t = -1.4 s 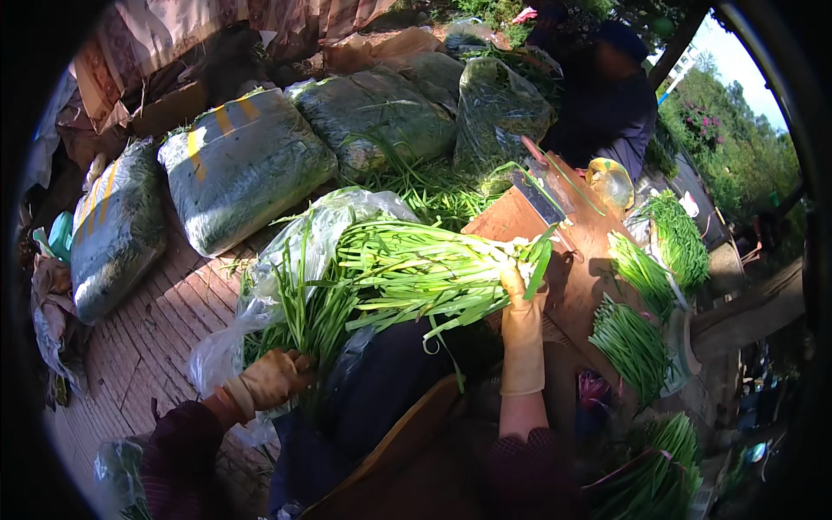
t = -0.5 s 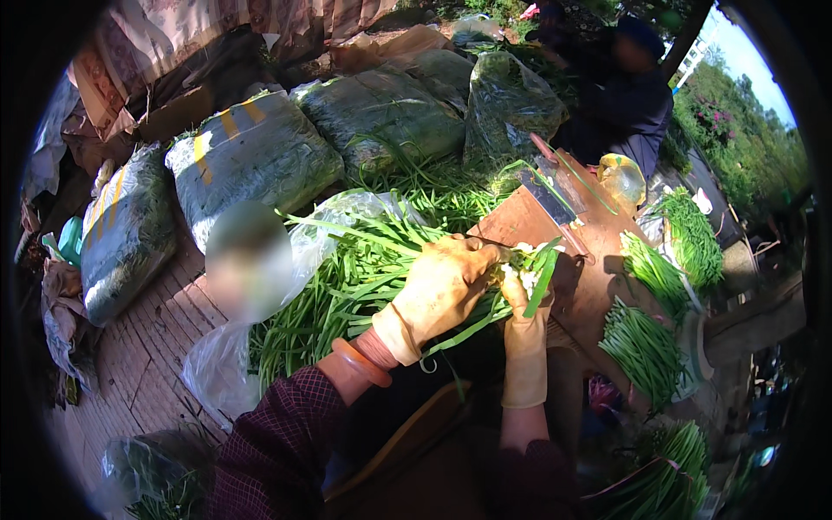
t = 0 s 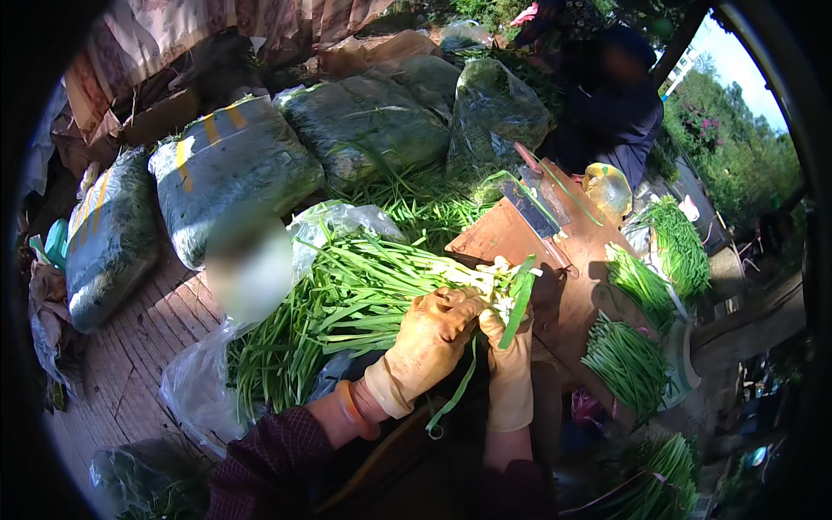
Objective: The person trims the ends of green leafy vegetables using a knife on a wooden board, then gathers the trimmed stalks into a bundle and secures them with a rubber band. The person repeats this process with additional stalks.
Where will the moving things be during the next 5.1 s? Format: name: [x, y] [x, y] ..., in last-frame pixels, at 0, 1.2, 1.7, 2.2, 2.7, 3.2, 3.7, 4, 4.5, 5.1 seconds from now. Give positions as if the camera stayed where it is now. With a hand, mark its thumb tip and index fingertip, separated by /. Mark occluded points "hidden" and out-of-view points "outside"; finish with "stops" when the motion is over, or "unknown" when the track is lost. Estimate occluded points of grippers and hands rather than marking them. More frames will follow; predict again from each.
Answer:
bunch of long green leafy stalks: [416, 283] [414, 232] [568, 268] [489, 234] [483, 247] [470, 243] [467, 239] [470, 241] [464, 237] [466, 234]
cleaver with brown wooden handle: [534, 214] [534, 214] [534, 214] [534, 214] [534, 214] [534, 214] [534, 214] [534, 214] [533, 219] [578, 251]
left hand: [467, 322]/[482, 305] [482, 299]/[441, 153] [609, 299]/[581, 126] [534, 284]/[565, 259] [530, 308]/[550, 289] [535, 308]/[557, 274] [521, 307]/[550, 281] [517, 302]/[548, 281] [483, 273]/[524, 246] [504, 270]/[520, 226]
right hand: [480, 298]/[485, 268] [518, 237]/[525, 179] [674, 265]/[682, 191] [568, 298]/[575, 285] [556, 280]/[559, 277] [519, 330]/[542, 303] [516, 328]/[532, 297] [512, 330]/[532, 291] [553, 256]/[553, 246] [582, 305]/[594, 279]

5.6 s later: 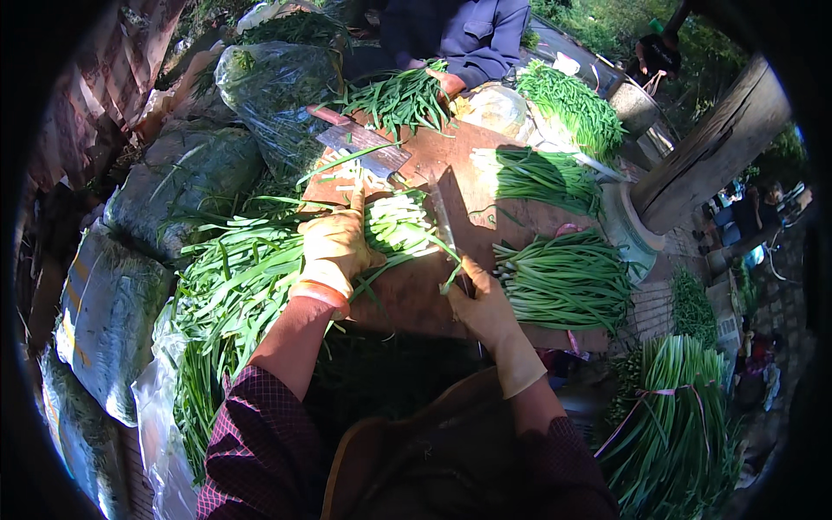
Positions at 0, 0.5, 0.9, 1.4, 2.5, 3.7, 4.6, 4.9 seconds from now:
bunch of long green leafy stalks: [289, 253] [287, 259] [285, 268] [279, 268] [282, 259] [284, 282] [282, 280] [319, 276]
cleaver with brown wooden handle: [445, 230] [436, 237] [420, 251] [384, 191] [391, 200] [391, 183] [327, 183] [324, 196]
left hand: [375, 264]/[349, 180] [378, 274]/[365, 198] [377, 267]/[370, 202] [375, 251]/[372, 212] [376, 261]/[362, 213] [359, 290]/[376, 247] [360, 292]/[378, 245] [427, 293]/[443, 260]
right hand: [443, 292]/[449, 250] [455, 319]/[465, 268] [455, 327]/[461, 285] [399, 218]/[409, 213] [414, 252]/[422, 253] [465, 210]/[454, 186] [378, 210]/[365, 196] [396, 226]/[392, 198]

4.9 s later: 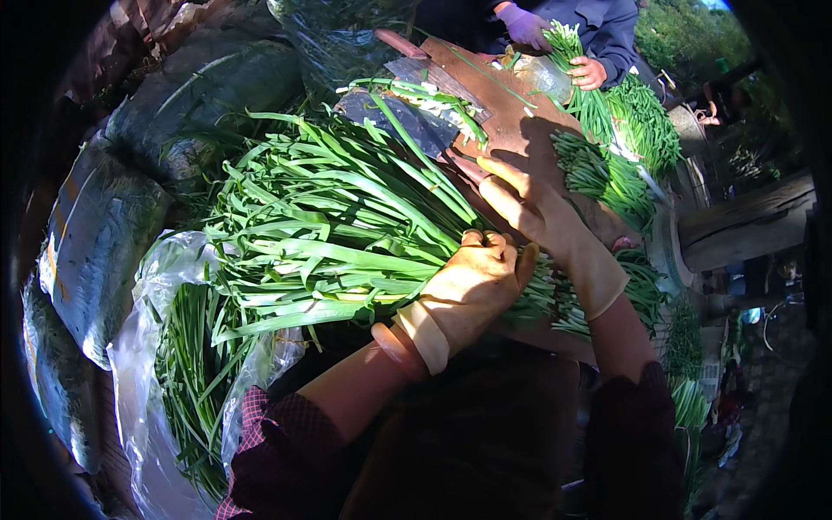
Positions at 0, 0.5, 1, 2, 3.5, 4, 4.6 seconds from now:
bunch of long green leafy stalks: [364, 234] [368, 215] [383, 215] [396, 275] [737, 290] [629, 432] [640, 459]
left hand: [494, 283]/[520, 249] [495, 269]/[535, 228] [497, 395]/[475, 348] [364, 294]/[353, 264] [710, 368]/[730, 283] [624, 443]/[665, 378] [624, 484]/[689, 413]
right hand: [490, 201]/[482, 162] [484, 332]/[501, 261] [487, 321]/[509, 224] [421, 258]/[456, 189] [725, 296]/[736, 246] [646, 460]/[665, 410] [648, 458]/[671, 436]

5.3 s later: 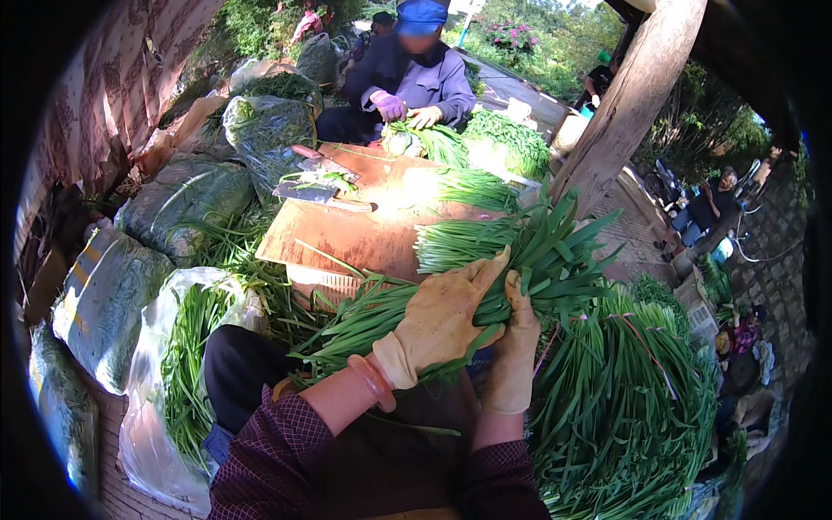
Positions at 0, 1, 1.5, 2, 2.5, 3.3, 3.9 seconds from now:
bunch of long green leafy stalks: [462, 299] [457, 285] [449, 281] [473, 298] [470, 294] [457, 301] [454, 301]
left hand: [500, 328]/[507, 241] [469, 286]/[477, 240] [460, 274]/[467, 248] [477, 309]/[474, 248] [472, 328]/[465, 237] [484, 332]/[483, 265] [415, 327]/[409, 270]
right hand: [514, 279]/[507, 263] [473, 292]/[487, 257] [473, 285]/[480, 255] [471, 285]/[469, 266] [467, 280]/[472, 260] [489, 282]/[489, 260] [491, 253]/[490, 238]

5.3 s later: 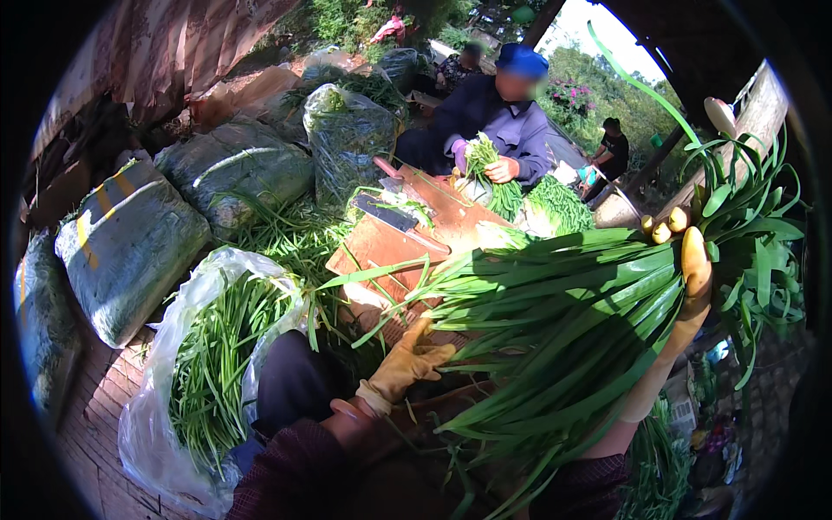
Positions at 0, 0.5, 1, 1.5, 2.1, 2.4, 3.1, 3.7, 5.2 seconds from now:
bunch of long green leafy stalks: [591, 305] [563, 314] [554, 274] [558, 253] [536, 246] [539, 257] [566, 311] [550, 415] [552, 408]
left hand: [444, 373]/[455, 331] [427, 319]/[451, 310] [419, 349]/[463, 350] [443, 349]/[442, 325] [479, 353]/[483, 329] [454, 335]/[468, 326] [345, 225]/[361, 226] [469, 407]/[489, 395] [306, 223]/[307, 190]
right hand: [697, 242]/[669, 223] [658, 208]/[639, 197] [620, 174]/[620, 152] [625, 172]/[627, 153] [617, 179]/[620, 162] [623, 186]/[626, 168] [623, 232]/[629, 217] [667, 353]/[655, 339] [633, 373]/[620, 367]

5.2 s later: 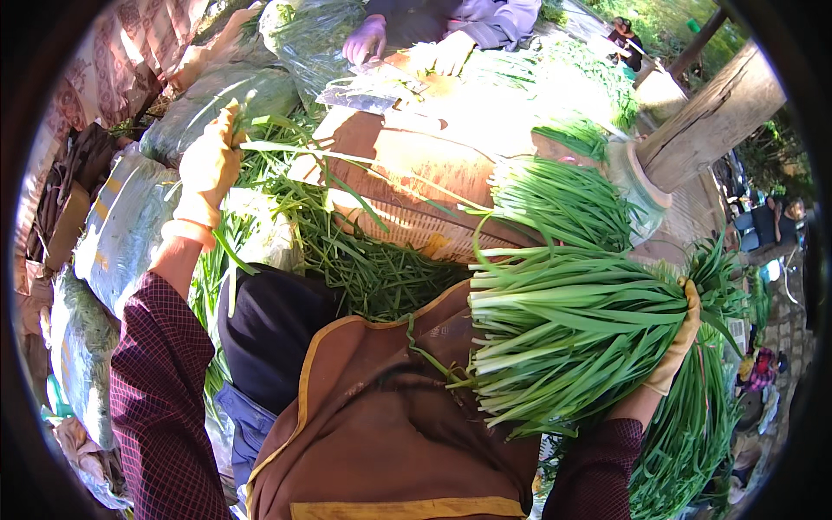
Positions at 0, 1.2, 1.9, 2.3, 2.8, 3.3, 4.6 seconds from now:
bunch of long green leafy stalks: [591, 325] [602, 363] [593, 343] [582, 350] [581, 351] [569, 352] [565, 346]
left hand: [241, 142]/[230, 110] [284, 174]/[283, 174] [423, 273]/[427, 255] [406, 266]/[413, 228] [376, 212]/[383, 221] [453, 275]/[453, 271] [459, 517]/[426, 495]
right hand: [694, 291]/[678, 279] [740, 334]/[733, 321] [716, 292]/[705, 275] [691, 311]/[678, 304] [686, 331]/[676, 324] [688, 333]/[676, 325] [696, 327]/[686, 314]

